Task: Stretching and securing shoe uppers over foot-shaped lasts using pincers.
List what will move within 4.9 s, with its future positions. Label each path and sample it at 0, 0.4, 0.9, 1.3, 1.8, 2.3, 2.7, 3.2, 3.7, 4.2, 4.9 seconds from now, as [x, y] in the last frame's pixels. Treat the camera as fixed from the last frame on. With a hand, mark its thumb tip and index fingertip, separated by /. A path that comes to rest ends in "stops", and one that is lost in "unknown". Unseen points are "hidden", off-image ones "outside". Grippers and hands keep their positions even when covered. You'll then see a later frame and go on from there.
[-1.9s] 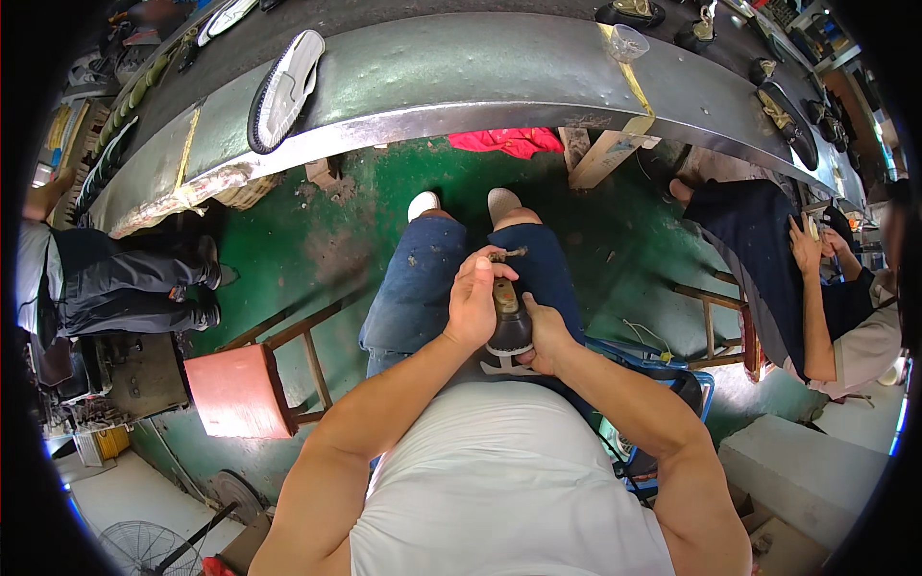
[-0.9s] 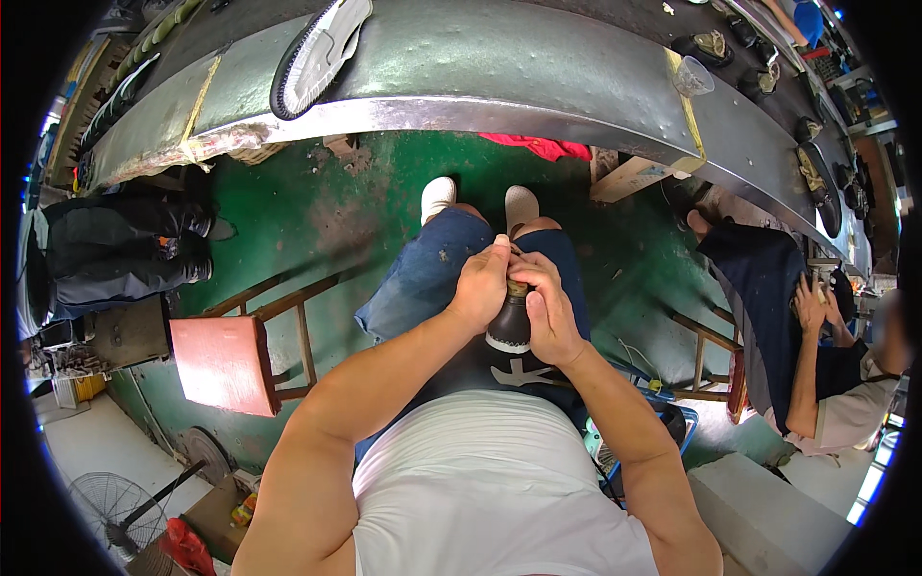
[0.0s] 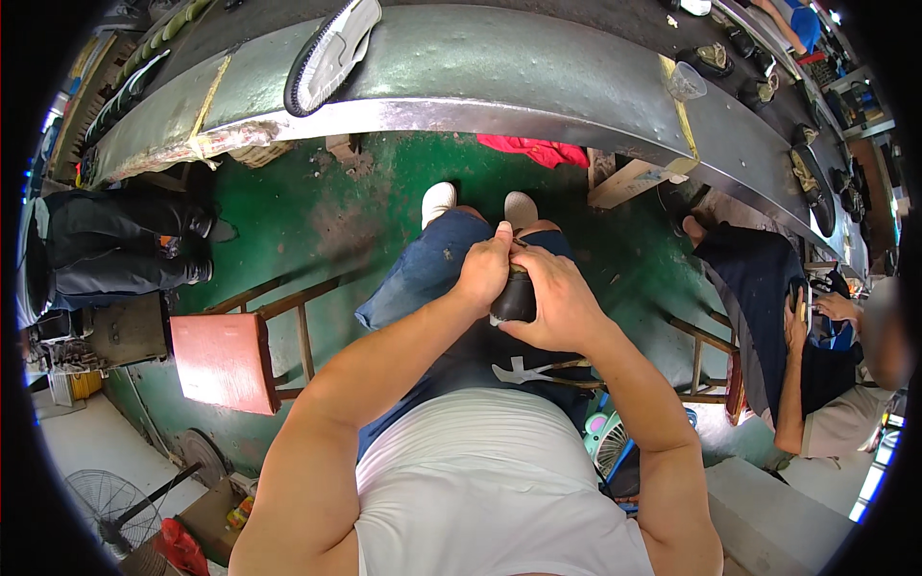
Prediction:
black and olive shoe on a last: [513, 292] [515, 257] [534, 240] [517, 298] [527, 305] [520, 292] [530, 296] [539, 298] [539, 295] [523, 302] [505, 320]
metal lasting pincers: [539, 376] [539, 376] [546, 380] [584, 349] [550, 345] [528, 343] [553, 322] [565, 317] [567, 299] [545, 325] [582, 329]
left hand: [505, 225]/[525, 252] [512, 288]/[510, 223] [543, 242]/[520, 200] [495, 280]/[498, 275] [499, 348]/[496, 286] [478, 286]/[485, 282] [500, 304]/[496, 275] [515, 316]/[519, 281] [517, 327]/[537, 294] [501, 340]/[486, 284] [540, 294]/[524, 265]
right hand: [506, 322]/[513, 259] [516, 286]/[527, 229] [559, 397]/[562, 364] [573, 383]/[570, 371] [568, 369]/[562, 333] [541, 360]/[547, 346] [567, 347]/[569, 313] [569, 338]/[570, 320] [564, 316]/[571, 314] [550, 346]/[561, 350] [575, 365]/[575, 349]

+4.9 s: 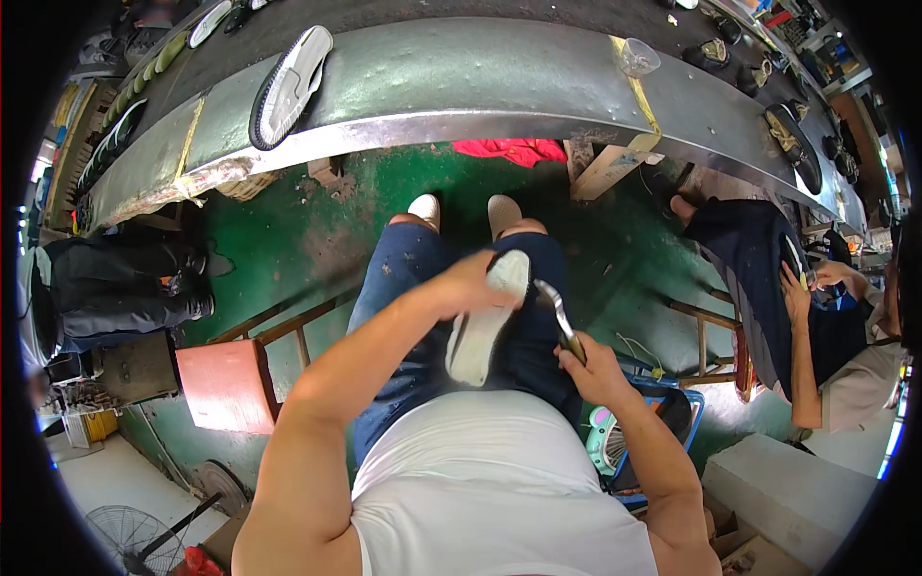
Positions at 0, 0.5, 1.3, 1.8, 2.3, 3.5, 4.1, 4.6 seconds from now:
black and olive shoe on a last: [487, 320] [505, 314] [500, 303] [507, 306] [510, 300] [470, 164] [476, 123] outside
metal lasting pincers: [560, 320] [530, 330] [523, 312] [551, 321] [521, 294] [531, 363] [530, 355] [532, 350]
left hand: [517, 290]/[501, 264] [485, 313]/[481, 312] [486, 305]/[479, 279] [494, 313]/[502, 274] [500, 317]/[467, 272] [425, 138]/[503, 145] [425, 101]/[506, 109] outside
right hand: [563, 357]/[562, 342] [553, 361]/[546, 340] [546, 330]/[546, 314] [551, 341]/[547, 349] [532, 321]/[539, 316] [537, 377]/[556, 364] [537, 374]/[555, 359] [535, 367]/[549, 351]

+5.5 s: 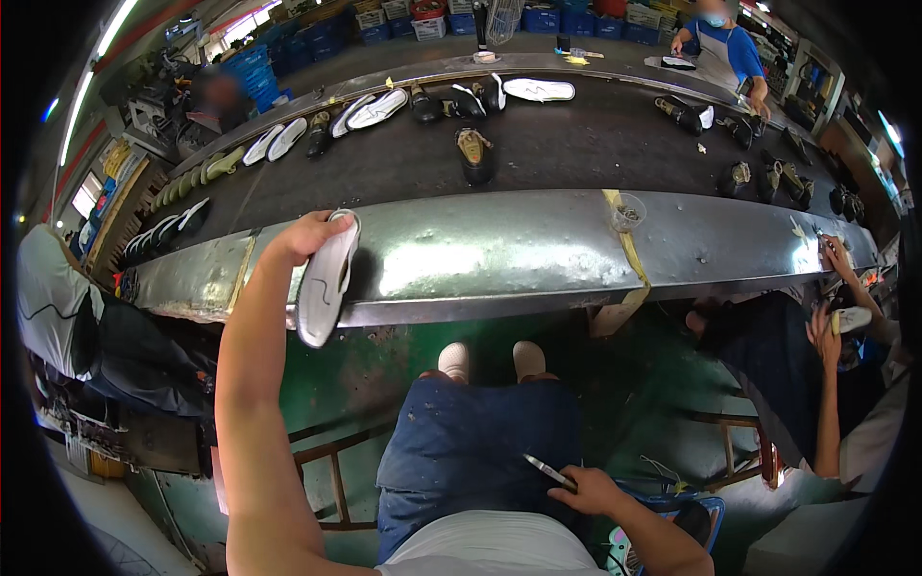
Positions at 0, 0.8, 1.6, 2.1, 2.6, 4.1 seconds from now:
black and olive shoe on a last: [327, 279] [485, 457] [485, 448] [485, 449] [493, 449] [508, 464]
metal lasting pincers: [550, 472] [522, 470] [515, 444] [507, 426] [529, 409] [531, 505]
left hand: [351, 226]/[344, 232] [486, 430]/[485, 396] [477, 409]/[478, 385] [465, 423]/[484, 384] [466, 445]/[479, 399] [491, 432]/[510, 419]
right hand: [550, 494]/[561, 478] [525, 497]/[520, 486] [515, 454]/[511, 457] [518, 443]/[521, 439] [521, 443]/[522, 430] [523, 434]/[503, 441]

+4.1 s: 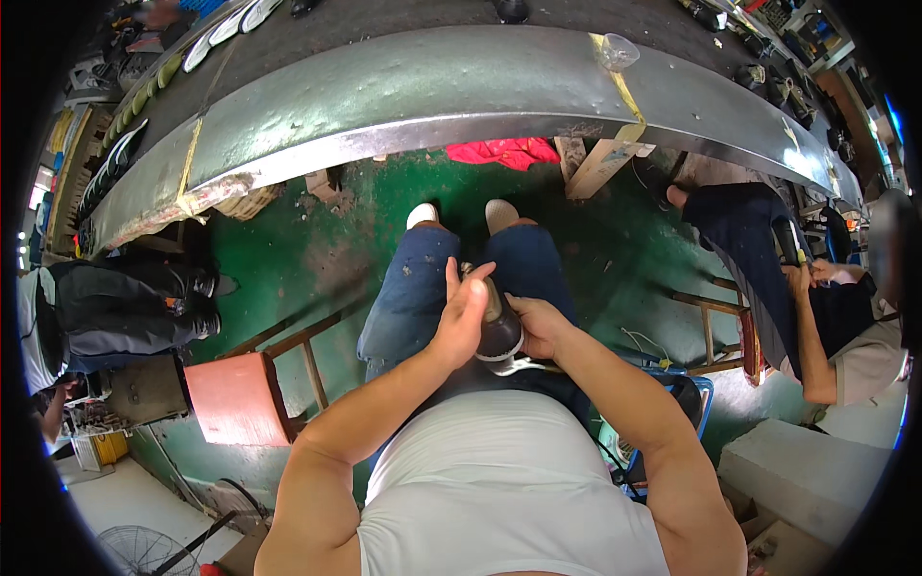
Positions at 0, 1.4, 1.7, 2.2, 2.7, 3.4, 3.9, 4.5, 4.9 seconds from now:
black and olive shoe on a last: [494, 323] [496, 307] [497, 304] [497, 301] [489, 283] [492, 248] [493, 312] [495, 313] [515, 311]
metal lasting pincers: [530, 366] [530, 366] [530, 366] [530, 366] [530, 366] [546, 376] [578, 261] [527, 319] [524, 329]
left hand: [475, 281]/[494, 268] [469, 234]/[501, 256] [470, 232]/[500, 258] [468, 230]/[501, 257] [459, 241]/[475, 241] [499, 244]/[494, 227] [506, 299]/[490, 305] [471, 317]/[486, 305] [488, 358]/[481, 301]
right hand: [507, 289]/[485, 299] [503, 279]/[486, 270] [508, 268]/[490, 266] [492, 294]/[485, 264] [495, 307]/[486, 255] [559, 399]/[565, 361] [573, 286]/[557, 289] [536, 349]/[544, 340] [553, 346]/[544, 316]

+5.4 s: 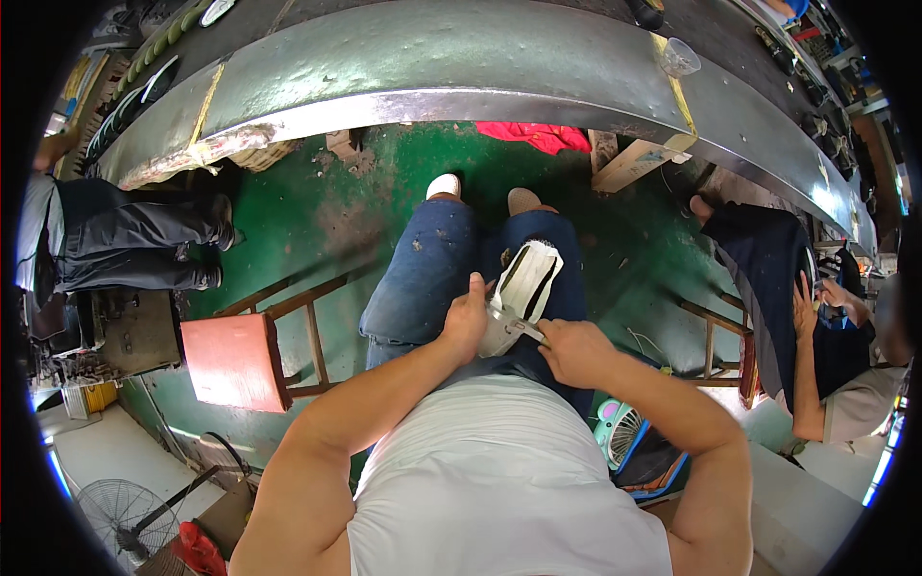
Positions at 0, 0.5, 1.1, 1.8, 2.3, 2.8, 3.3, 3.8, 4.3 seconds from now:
black and olive shoe on a last: [520, 295] [533, 296] [527, 299] [524, 274] [514, 298] [523, 297] [532, 296] [513, 296] [518, 297]
metal lasting pincers: [521, 325] [557, 297] [556, 283] [593, 322] [575, 315] [565, 310] [568, 302] [541, 294] [569, 308]
left hand: [475, 274]/[496, 287] [506, 294]/[508, 265] [510, 323]/[511, 279] [506, 293]/[497, 230] [496, 301]/[506, 251] [512, 278]/[498, 287] [525, 283]/[508, 295] [503, 260]/[517, 264] [532, 268]/[526, 260]
right hand: [539, 357]/[543, 341] [569, 329]/[577, 295] [559, 308]/[568, 309] [580, 351]/[573, 335] [569, 349]/[570, 343] [571, 349]/[572, 343] [576, 340]/[576, 343] [545, 322]/[557, 324] [569, 332]/[553, 340]

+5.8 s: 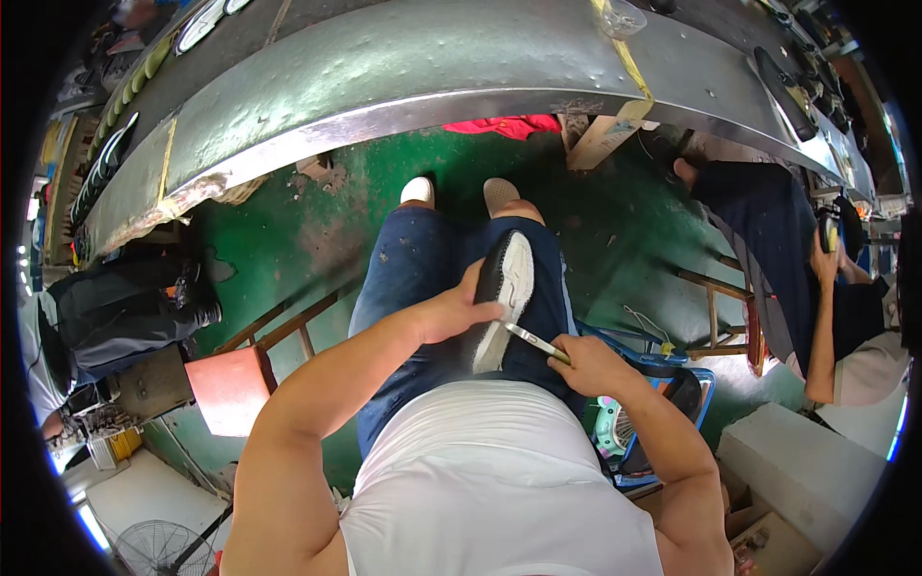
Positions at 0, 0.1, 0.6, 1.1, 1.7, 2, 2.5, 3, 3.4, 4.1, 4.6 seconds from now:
black and olive shoe on a last: [501, 298] [499, 294] [507, 295] [487, 293] outside outside stops
metal lasting pincers: [534, 340] [529, 342] [543, 356] [537, 309] [674, 22] [678, 24] [675, 32] [676, 22] [688, 42] [558, 292] [519, 316]
black shoe on a last, white underside: hidden hidden hidden outside outside outside outside outside [355, 36] [406, 75] [464, 309]
black shoe on a last, white underside: hidden hidden hidden outside outside outside outside outside [311, 35] [291, 75] [291, 75]
left hand: [505, 309]/[491, 257] [504, 304]/[485, 257] [500, 341]/[470, 277] [480, 331]/[460, 271] outside outside outside outside [308, 85]/[286, 80] [425, 91]/[406, 14] [464, 285]/[450, 229]
right hand: [551, 364]/[556, 353] [550, 362]/[554, 348] [562, 376]/[570, 383] [550, 334]/[562, 328] [681, 38]/[696, 35] [685, 39]/[700, 35] [683, 46]/[698, 39] [682, 37]/[697, 33] [688, 63]/[704, 52] [554, 338]/[555, 321] [524, 362]/[513, 346]

